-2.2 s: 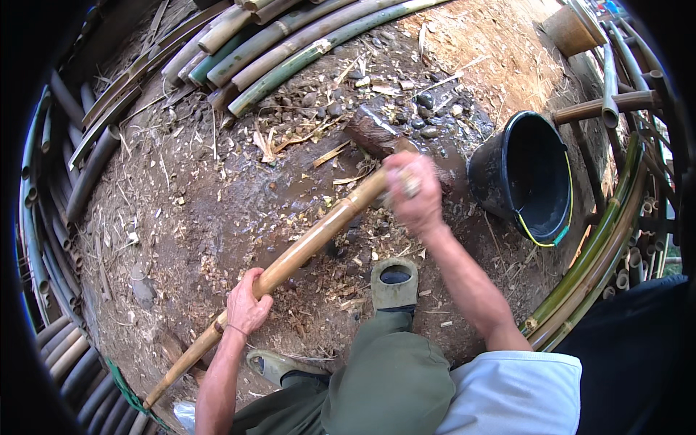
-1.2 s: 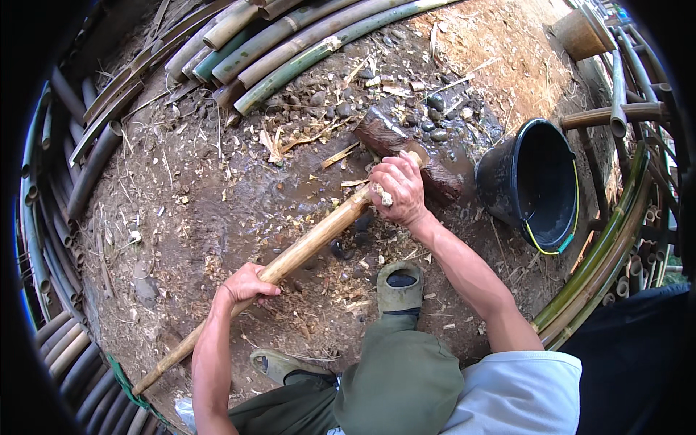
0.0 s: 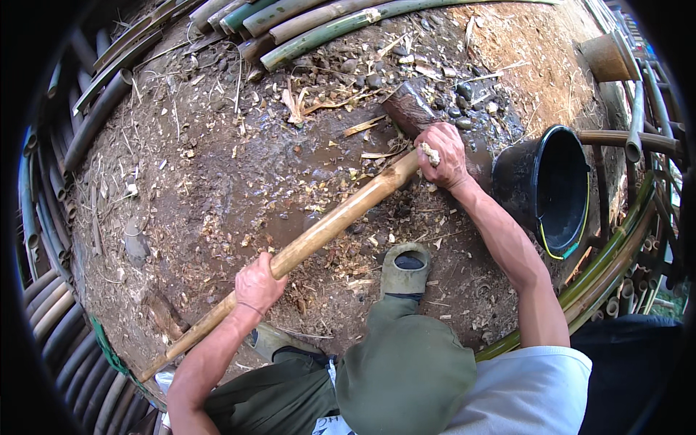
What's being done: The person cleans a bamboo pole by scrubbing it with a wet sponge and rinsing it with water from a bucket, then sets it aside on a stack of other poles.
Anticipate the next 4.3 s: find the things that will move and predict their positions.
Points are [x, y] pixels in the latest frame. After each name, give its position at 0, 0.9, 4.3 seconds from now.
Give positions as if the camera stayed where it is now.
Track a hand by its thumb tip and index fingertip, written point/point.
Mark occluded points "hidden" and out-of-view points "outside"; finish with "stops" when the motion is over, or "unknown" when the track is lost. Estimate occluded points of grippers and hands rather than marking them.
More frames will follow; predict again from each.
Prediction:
tan bamboo pole: [310, 241] [289, 261] hidden
pale scrubbing sponge: [430, 154] [412, 157] [528, 187]
left hand: [287, 278]/[270, 259] [286, 282]/[262, 264] outside
right hand: [417, 148]/[417, 141] [403, 153]/[405, 148] outside

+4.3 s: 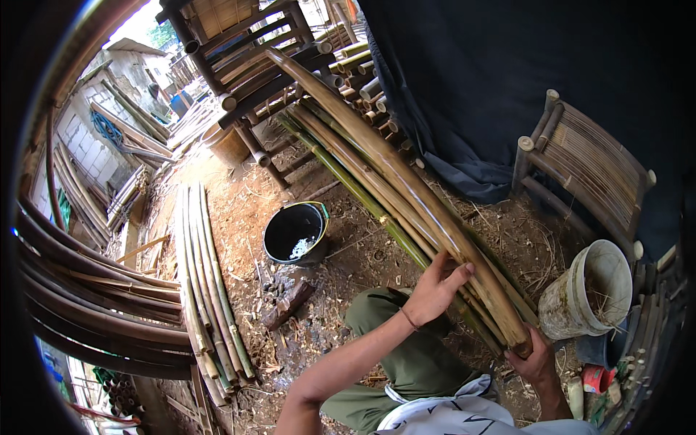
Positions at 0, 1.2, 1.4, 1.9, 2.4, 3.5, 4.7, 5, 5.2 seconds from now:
tan bamboo pole: [419, 196] [402, 159] stops
olive green bamboo pole: hidden [394, 179] [394, 179] [395, 176] [395, 168] [318, 187] stops
left hand: [469, 266]/[458, 250] [261, 384]/[262, 386] [260, 358]/[259, 361] [276, 353]/[276, 356] [287, 362]/[286, 365] [340, 340]/[336, 342] [295, 354]/[293, 358] [260, 382]/[256, 389] [245, 370]/[245, 380]
right hand: [507, 351]/[522, 322] [447, 220]/[451, 205] [447, 220]/[454, 202] [441, 231]/[446, 213] [444, 237]/[447, 214] [421, 240]/[425, 222] [417, 225]/[413, 204] [421, 216]/[412, 198] [423, 213]/[412, 195]

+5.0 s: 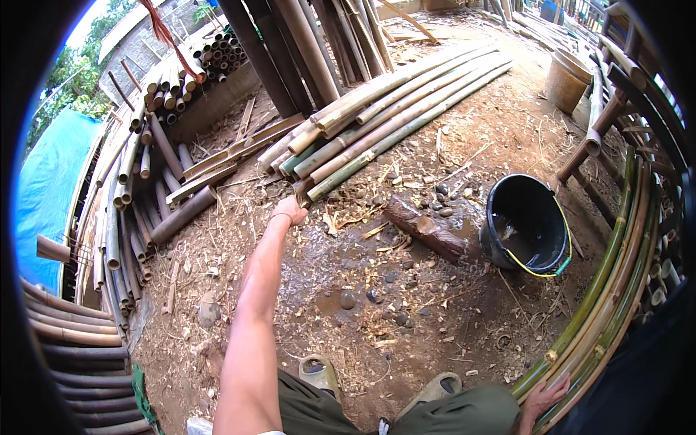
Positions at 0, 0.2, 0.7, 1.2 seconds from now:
dusty brown bamboo pole: [397, 122] [394, 120] [428, 130] [438, 128]
left hand: [306, 209]/[296, 204] [317, 184]/[305, 184] [358, 185]/[347, 174] [369, 210]/[360, 191]
right hand: [547, 384]/[570, 373] [549, 384]/[573, 371] [553, 358]/[573, 339] [489, 251]/[498, 231]

